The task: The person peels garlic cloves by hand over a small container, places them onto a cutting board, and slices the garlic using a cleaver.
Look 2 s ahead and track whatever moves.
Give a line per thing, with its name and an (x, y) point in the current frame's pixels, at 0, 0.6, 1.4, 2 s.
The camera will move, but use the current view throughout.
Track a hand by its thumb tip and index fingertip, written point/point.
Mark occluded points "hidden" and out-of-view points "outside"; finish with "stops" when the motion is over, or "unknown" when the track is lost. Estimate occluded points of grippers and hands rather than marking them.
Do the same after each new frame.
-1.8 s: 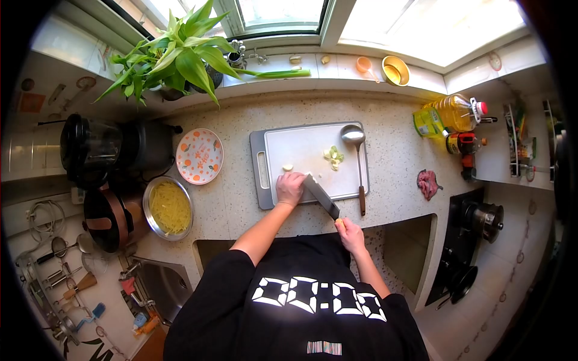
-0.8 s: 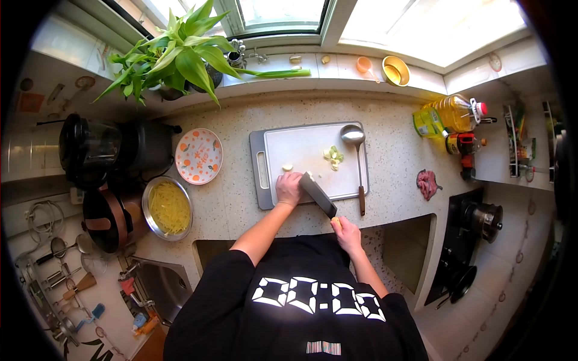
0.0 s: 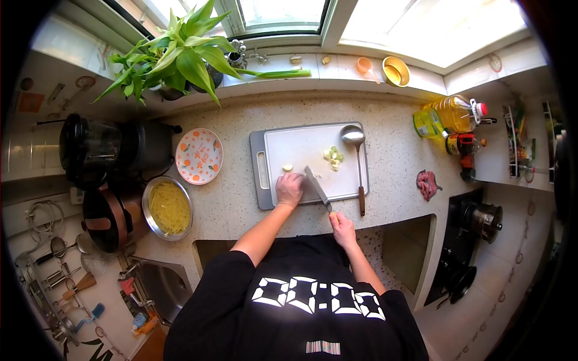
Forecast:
cleaver with wooden handle: (319, 189) (322, 191) (320, 201) (358, 201)
left hand: (300, 182)/(303, 179) (300, 180)/(296, 175) (313, 164)/(309, 161) (320, 176)/(321, 174)
right hand: (330, 216)/(333, 219) (330, 220)/(340, 221) (331, 228)/(343, 229) (359, 230)/(356, 234)

